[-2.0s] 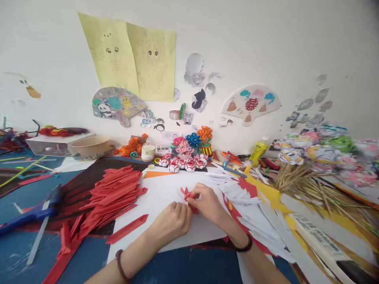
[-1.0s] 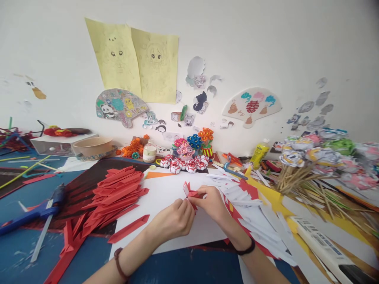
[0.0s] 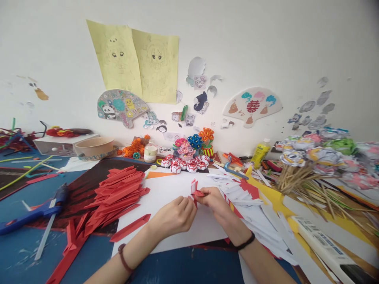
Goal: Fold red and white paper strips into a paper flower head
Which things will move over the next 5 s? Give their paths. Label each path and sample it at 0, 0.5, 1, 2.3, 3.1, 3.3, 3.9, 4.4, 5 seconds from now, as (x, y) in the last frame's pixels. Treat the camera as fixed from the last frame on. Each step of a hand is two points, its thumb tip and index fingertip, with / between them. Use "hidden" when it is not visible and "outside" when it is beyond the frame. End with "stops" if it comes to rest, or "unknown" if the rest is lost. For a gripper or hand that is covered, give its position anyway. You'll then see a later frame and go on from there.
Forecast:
red and white paper flower head: (195, 193) (191, 193) (193, 196) (193, 199) (192, 194) (190, 196) (185, 191) (188, 192) (188, 192)
left hand: (192, 209)/(192, 206) (188, 205)/(189, 201) (191, 210)/(188, 219) (187, 207)/(185, 216) (186, 201)/(182, 210) (183, 198)/(180, 206) (183, 195)/(183, 198) (188, 198)/(190, 195) (188, 200)/(191, 195)
right hand: (193, 196)/(200, 201) (192, 191)/(195, 201) (192, 194)/(194, 196) (193, 197)/(196, 199) (196, 188)/(194, 188) (194, 204)/(191, 197) (192, 197)/(192, 196) (193, 196)/(195, 199) (194, 199)/(193, 198)

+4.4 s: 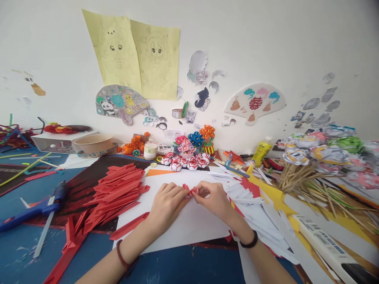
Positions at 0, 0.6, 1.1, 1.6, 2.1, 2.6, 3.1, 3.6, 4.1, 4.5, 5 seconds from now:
left hand: (189, 197)/(191, 193) (188, 198)/(192, 193) (188, 198)/(191, 195) (189, 198)/(190, 197) (189, 198)/(191, 196) (187, 196)/(192, 192) (187, 196)/(191, 193) (187, 195)/(190, 193) (184, 198)/(184, 203) (185, 201)/(183, 205) (185, 201)/(188, 203)
right hand: (194, 194)/(196, 197) (195, 197)/(194, 196) (194, 197)/(194, 198) (194, 197)/(194, 197) (197, 195)/(193, 197) (198, 194)/(191, 193) (197, 194)/(190, 194) (196, 195)/(189, 194) (193, 197)/(192, 204) stops

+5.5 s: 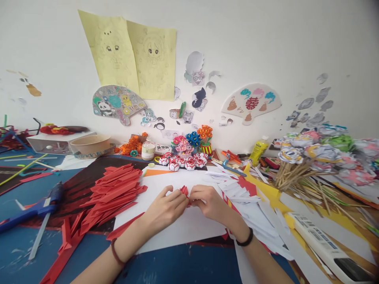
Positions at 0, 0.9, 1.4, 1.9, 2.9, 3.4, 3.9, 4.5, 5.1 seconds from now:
red and white paper flower head: (185, 192) (186, 196) (186, 192) (187, 193) (191, 192) (193, 190) (187, 190) stops
left hand: (185, 202)/(184, 204) (180, 192)/(183, 197) (186, 200)/(180, 201) (185, 203)/(182, 211) (185, 205)/(183, 213) (187, 203)/(183, 210) (181, 193)/(177, 206) stops
right hand: (195, 199)/(192, 208) (186, 200)/(188, 201) (187, 193)/(186, 198) (190, 191)/(193, 198) (191, 192)/(196, 195) (193, 188)/(197, 191) (188, 200)/(189, 198) (189, 198)/(186, 195) (193, 195)/(185, 193)

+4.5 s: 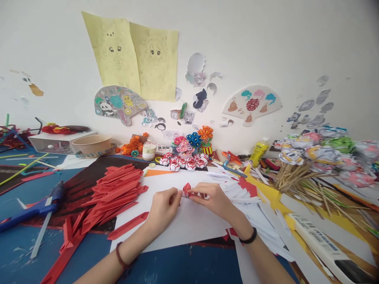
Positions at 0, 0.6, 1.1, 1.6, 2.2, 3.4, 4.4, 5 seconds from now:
left hand: (182, 192)/(178, 205) (182, 193)/(176, 205) (178, 184)/(178, 199) (178, 182)/(177, 197) (185, 194)/(186, 194) (185, 201)/(184, 204) (192, 207)/(185, 207) (188, 204)/(185, 214)
right hand: (191, 198)/(187, 195) (194, 196)/(186, 193) (200, 193)/(196, 191) (199, 190)/(196, 188) (191, 194)/(186, 186) (193, 197)/(190, 204) (189, 196)/(189, 197) (194, 195)/(194, 198)

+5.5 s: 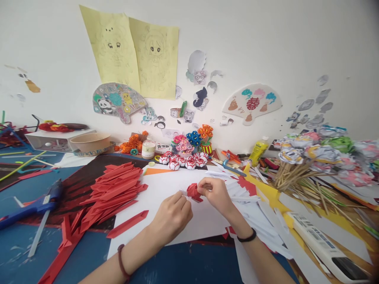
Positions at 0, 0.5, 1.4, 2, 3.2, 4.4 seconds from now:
red and white paper flower head: (193, 192) (190, 187) (190, 189) (189, 187) (184, 184) (184, 186)
left hand: (190, 203)/(186, 215) (185, 197)/(181, 209) (188, 199)/(184, 209) (186, 198)/(183, 206) (175, 185)/(175, 190) (186, 203)/(188, 197)
right hand: (199, 188)/(199, 191) (192, 190)/(196, 193) (188, 191)/(200, 198) (189, 186)/(193, 192) (191, 194)/(190, 194) (190, 195)/(190, 198)

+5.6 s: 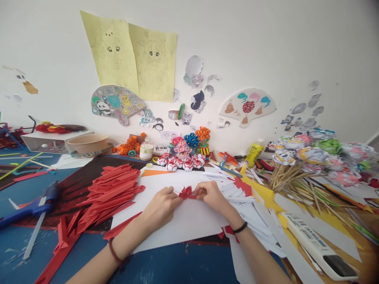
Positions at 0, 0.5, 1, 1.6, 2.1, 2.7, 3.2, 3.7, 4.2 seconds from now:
red and white paper flower head: (187, 193) (182, 189) (179, 187) (181, 182) (182, 181) (181, 183) (180, 183) (181, 182) (185, 182)
left hand: (176, 202)/(179, 208) (184, 202)/(183, 203) (183, 200)/(181, 203) (177, 190)/(178, 185) (176, 185)/(169, 175) (178, 188)/(178, 186) (178, 187)/(177, 188) (180, 188)/(177, 186) (180, 195)/(183, 189)
right hand: (201, 197)/(196, 197) (194, 195)/(189, 196) (185, 194)/(187, 191) (188, 192)/(188, 201) (190, 191)/(192, 202) (188, 193)/(189, 201) (189, 192)/(188, 199) (190, 190)/(189, 196) (192, 186)/(193, 193)

